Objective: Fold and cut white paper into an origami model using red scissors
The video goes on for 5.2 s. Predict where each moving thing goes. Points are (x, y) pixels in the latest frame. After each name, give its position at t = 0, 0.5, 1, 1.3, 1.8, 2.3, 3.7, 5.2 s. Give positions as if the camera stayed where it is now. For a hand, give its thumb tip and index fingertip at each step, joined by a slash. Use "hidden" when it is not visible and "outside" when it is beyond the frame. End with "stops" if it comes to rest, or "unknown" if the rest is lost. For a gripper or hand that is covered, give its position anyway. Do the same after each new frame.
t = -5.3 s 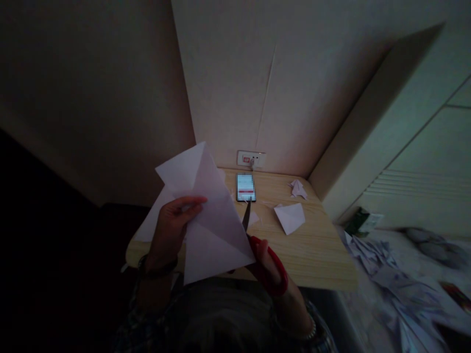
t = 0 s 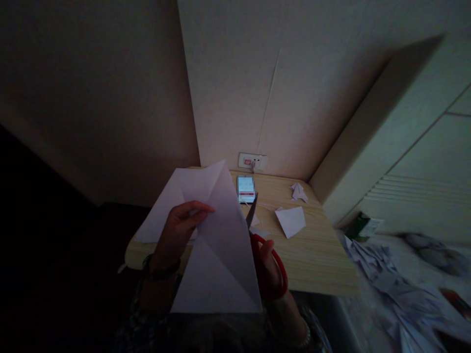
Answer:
red scissors: (261, 251) (326, 248) (288, 229) (267, 229) (265, 227) (265, 225) (260, 265) (261, 268)
creased white paper sheet: (219, 240) (197, 216) (219, 225) (227, 235) (224, 220) (225, 220) (191, 207) (196, 207)
left hand: (210, 213)/(210, 211) (186, 206)/(180, 206) (207, 208)/(206, 204) (218, 211)/(218, 199) (220, 207)/(206, 181) (220, 207)/(214, 190) (172, 188)/(176, 183) (182, 191)/(180, 184)
right hand: (272, 237)/(223, 241) (366, 246)/(305, 246) (267, 233)/(266, 227) (241, 231)/(253, 227) (241, 226)/(251, 225) (241, 225)/(253, 221) (265, 273)/(251, 286) (262, 279)/(248, 289)

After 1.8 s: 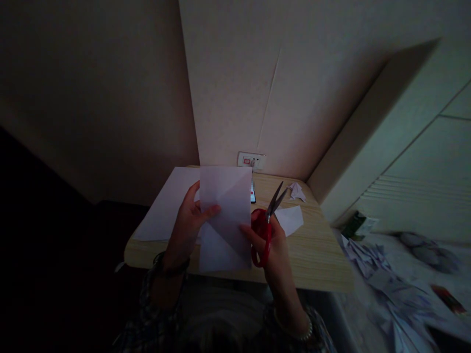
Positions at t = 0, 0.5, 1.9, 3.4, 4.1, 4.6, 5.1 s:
red scissors: (265, 226) (265, 224) (261, 262) (262, 265) (254, 250) (260, 245) (260, 245)
creased white paper sheet: (225, 219) (226, 219) (193, 207) (198, 206) (217, 221) (225, 234) (221, 245)
left hand: (221, 206)/(207, 181) (221, 206)/(216, 190) (174, 188)/(178, 182) (185, 191)/(182, 184) (213, 204)/(208, 188) (220, 202)/(218, 189) (223, 208)/(218, 193)
right hand: (242, 225)/(252, 224) (242, 224)/(254, 221) (266, 270)/(251, 282) (262, 276)/(249, 286) (254, 251)/(240, 270) (251, 235)/(231, 221) (258, 232)/(218, 227)

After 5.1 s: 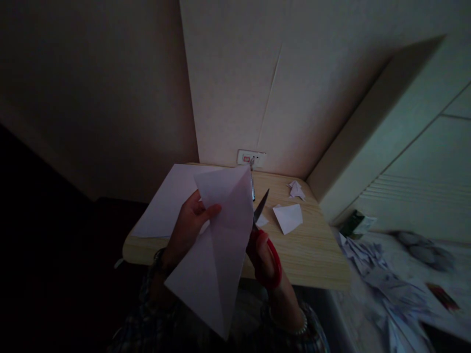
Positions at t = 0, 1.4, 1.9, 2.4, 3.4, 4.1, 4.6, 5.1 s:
red scissors: (260, 243) (264, 242) (282, 227) (293, 218) (271, 237) stops
creased white paper sheet: (221, 243) (221, 252) (221, 250) (219, 232) (223, 224) (272, 200) (256, 205) (247, 207)
creased white paper sheet: hidden hidden hidden hidden hidden (206, 212) (203, 206) (193, 195)
left hand: (223, 206)/(218, 191) (218, 203)/(217, 207) (219, 203)/(219, 205) (201, 195)/(199, 199) (212, 192)/(212, 194) (201, 186)/(197, 177) (195, 192)/(177, 173) (229, 200)/(226, 203)

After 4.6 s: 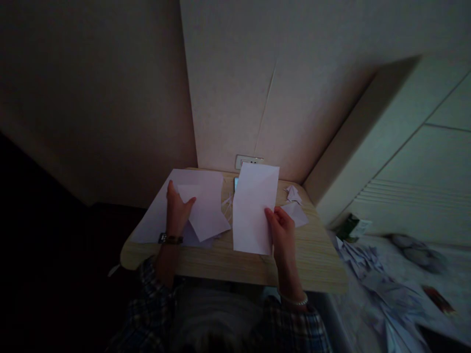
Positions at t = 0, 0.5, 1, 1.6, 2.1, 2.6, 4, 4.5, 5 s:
creased white paper sheet: (255, 209) (245, 211) (238, 237) (245, 223) (241, 217) (247, 215) (246, 231) (244, 240) (239, 237)
creased white paper sheet: (203, 211) (196, 201) stops
left hand: (195, 197)/(177, 179) (228, 204)/(226, 207) (220, 201)/(224, 198) (227, 211)/(226, 212) (225, 209)/(223, 213) (230, 213)/(226, 209) (234, 218)/(235, 205) (221, 204)/(232, 194) (234, 215)/(232, 195)
right hand: (265, 209)/(268, 219) (259, 210)/(259, 219) (266, 218)/(257, 215) (274, 214)/(268, 206) (257, 214)/(258, 220) (265, 212)/(263, 217) (264, 213)/(269, 195) (260, 227)/(247, 206) (256, 230)/(244, 209)

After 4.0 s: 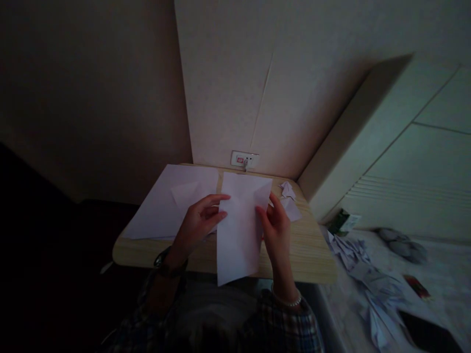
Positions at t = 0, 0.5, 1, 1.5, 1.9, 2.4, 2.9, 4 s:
creased white paper sheet: (240, 226) (238, 234) (233, 231) (241, 223) (240, 226) (240, 226) (237, 234) (240, 239)
left hand: (228, 213)/(230, 200) (215, 198)/(226, 189) (228, 210)/(227, 191) (237, 220)/(232, 203) (238, 217)/(232, 216) (238, 214)/(231, 216) (236, 219)/(232, 222) (237, 224)/(234, 228)
right hand: (258, 208)/(263, 191) (254, 221)/(241, 200) (250, 224)/(238, 204) (248, 211)/(252, 212) (250, 211)/(256, 210) (249, 211)/(255, 211) (250, 215)/(252, 209) (259, 210)/(260, 214)

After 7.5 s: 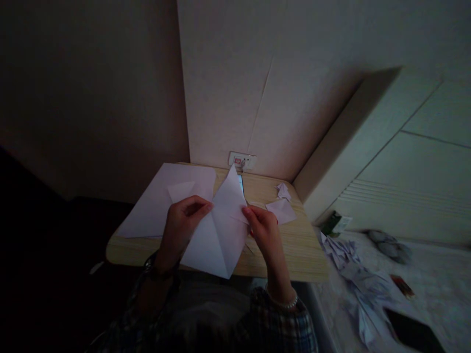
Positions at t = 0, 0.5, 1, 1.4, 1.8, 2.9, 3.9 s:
creased white paper sheet: (221, 227) (214, 217) (221, 230) (223, 241) (224, 250) (225, 254) (214, 222)
left hand: (213, 204)/(209, 209) (206, 201)/(201, 206) (216, 211)/(212, 216) (223, 218)/(218, 222) (226, 224)/(221, 229) (226, 225)/(222, 231) (207, 204)/(205, 209)
right hand: (241, 208)/(244, 226) (242, 213)/(241, 229) (238, 218)/(235, 224) (244, 214)/(246, 221) (246, 210)/(248, 215) (260, 195)/(257, 206) (245, 208)/(247, 224)

